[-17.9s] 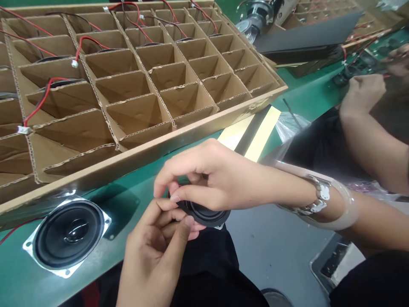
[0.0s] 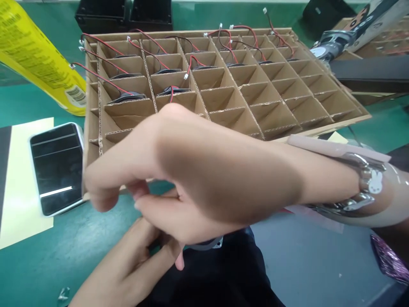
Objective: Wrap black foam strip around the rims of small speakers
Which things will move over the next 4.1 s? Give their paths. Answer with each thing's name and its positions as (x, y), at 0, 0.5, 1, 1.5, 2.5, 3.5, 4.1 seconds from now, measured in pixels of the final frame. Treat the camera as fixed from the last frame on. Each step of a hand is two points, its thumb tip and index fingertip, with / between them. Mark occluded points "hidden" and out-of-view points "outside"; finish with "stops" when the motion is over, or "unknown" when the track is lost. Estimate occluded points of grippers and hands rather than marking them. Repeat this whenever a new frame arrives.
small round black speaker: (201, 239) (202, 219) (201, 217) hidden (201, 241) (203, 242) (208, 229)
black foam strip: hidden (173, 207) (178, 202) hidden (184, 240) (189, 242) (184, 230)
left hand: (179, 241)/(180, 265) (178, 223)/(183, 202) (183, 210)/(186, 203) (183, 233)/(175, 253) (189, 251)/(183, 244) (188, 230)/(194, 253) (187, 225)/(190, 198)
right hand: (148, 192)/(113, 209) (180, 179)/(165, 195) (188, 188)/(177, 205) unknown

